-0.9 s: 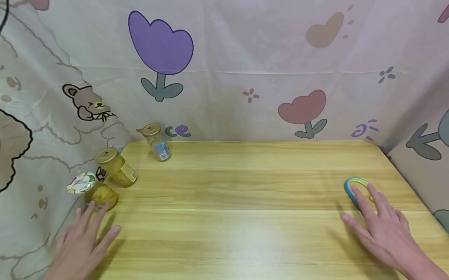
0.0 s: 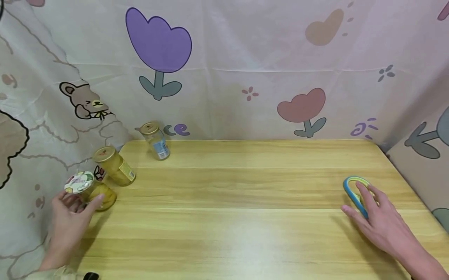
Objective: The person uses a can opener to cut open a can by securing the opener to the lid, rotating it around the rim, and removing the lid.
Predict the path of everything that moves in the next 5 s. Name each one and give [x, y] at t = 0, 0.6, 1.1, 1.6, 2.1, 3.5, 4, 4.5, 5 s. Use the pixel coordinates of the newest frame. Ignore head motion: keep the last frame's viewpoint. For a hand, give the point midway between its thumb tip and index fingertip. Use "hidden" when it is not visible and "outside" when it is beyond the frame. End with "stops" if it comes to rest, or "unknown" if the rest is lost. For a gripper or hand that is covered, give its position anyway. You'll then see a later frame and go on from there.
blue and yellow jar opener: [358, 193] [358, 193] [358, 193] [358, 193] [366, 200] [363, 198] [353, 188] [343, 180] [339, 168]
small glass jar of yellow fruit: [98, 194] [97, 194] [97, 194] [97, 195] [98, 197] [137, 195] [154, 193] [165, 192] [183, 190]
white patterned jar lid: [79, 182] [79, 182] [79, 182] [79, 184] [81, 187] [124, 184] [143, 182] [157, 180] [176, 178]
left hand: [75, 195] [87, 186] [92, 185] [94, 186] [95, 189] [137, 188] [154, 186] [166, 185] [184, 185]
right hand: [350, 196] [349, 205] [355, 212] [360, 209] [373, 211] [376, 209] [362, 203] [349, 195] [341, 181]

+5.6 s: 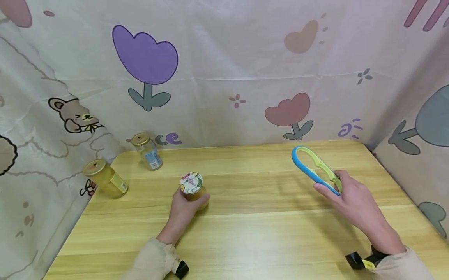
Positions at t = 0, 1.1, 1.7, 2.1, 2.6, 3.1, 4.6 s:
blue and yellow jar opener: [318, 170] [311, 175] [303, 178] [295, 175] [299, 175] stops
small glass jar of yellow fruit: [196, 194] [244, 189] [265, 187] [277, 183] [281, 181] stops
white patterned jar lid: [191, 183] [242, 177] [265, 175] [280, 171] [285, 169] stops
left hand: [196, 189] [247, 184] [271, 184] [286, 182] stops
right hand: [324, 180] [317, 187] [308, 189] [301, 185] [306, 184] [306, 186] [306, 189]

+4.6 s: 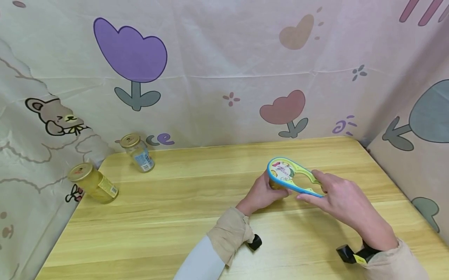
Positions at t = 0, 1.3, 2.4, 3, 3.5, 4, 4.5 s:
blue and yellow jar opener: [297, 177] [305, 183] [308, 183] [318, 175] [336, 200] [324, 234] [314, 243]
small glass jar of yellow fruit: [277, 184] [283, 195] [284, 195] [286, 188] [286, 186] [286, 185] [289, 184]
white patterned jar lid: [281, 170] [287, 181] [291, 181] [303, 167] [319, 190] [305, 220] [295, 228]
left hand: [285, 181] [291, 196] [292, 198] [291, 196] [292, 194] stops
right hand: [304, 190] [312, 191] [316, 192] [323, 185] [341, 222] [329, 250] [317, 257]

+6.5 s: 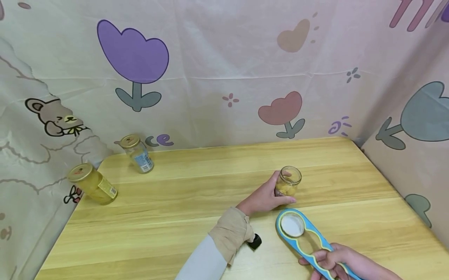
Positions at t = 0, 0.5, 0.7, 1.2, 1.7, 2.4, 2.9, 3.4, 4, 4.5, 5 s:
blue and yellow jar opener: [309, 242] [308, 242] [308, 238] [307, 220] [303, 195] [275, 179] [264, 168] [262, 172] [265, 172] [268, 173] [268, 172]
small glass jar of yellow fruit: [288, 182] [287, 183] [288, 182] [287, 181] [287, 182] hidden hidden hidden [285, 193] stops
right hand: [311, 269] [315, 274] [312, 265] [308, 226] [312, 206] [272, 179] [263, 182] [262, 184] [264, 181] [268, 180] [268, 180]

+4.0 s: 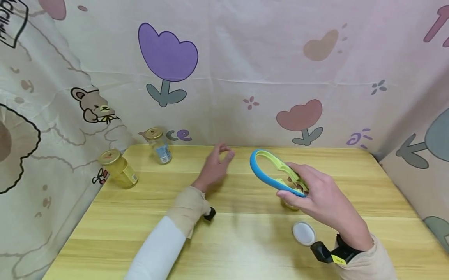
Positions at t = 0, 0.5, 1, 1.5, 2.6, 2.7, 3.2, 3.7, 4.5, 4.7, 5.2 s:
blue and yellow jar opener: [279, 173] [282, 174] [283, 174] [286, 171] [293, 169] [293, 169] [289, 172] [288, 176] [287, 173] [288, 173] [286, 178]
glass jar with blue label: [160, 149] [160, 149] [160, 149] [161, 150] [187, 159] [192, 161] [211, 169] [226, 177] [248, 188] [252, 191] [258, 193]
gold metal jar lid: [154, 133] [154, 133] [154, 133] [152, 134] [182, 144] [187, 145] [206, 153] [223, 161] [247, 172] [252, 175] [258, 178]
left hand: [225, 146] [172, 132] [148, 127] [151, 133] [185, 146] [190, 147] [210, 156] [229, 165] [253, 178] [259, 181] [267, 185]
right hand: [278, 182] [282, 181] [282, 181] [285, 175] [290, 174] [290, 173] [287, 177] [286, 182] [285, 179] stops

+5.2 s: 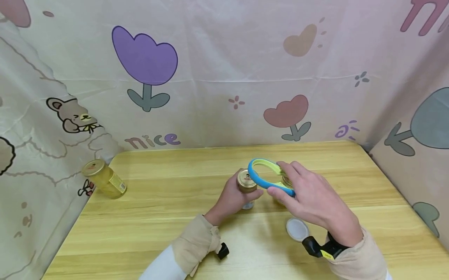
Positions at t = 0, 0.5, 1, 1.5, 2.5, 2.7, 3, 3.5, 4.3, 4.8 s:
blue and yellow jar opener: [273, 177] [266, 182] [264, 181] stops
right hand: [270, 178] [263, 187] [259, 186] stops

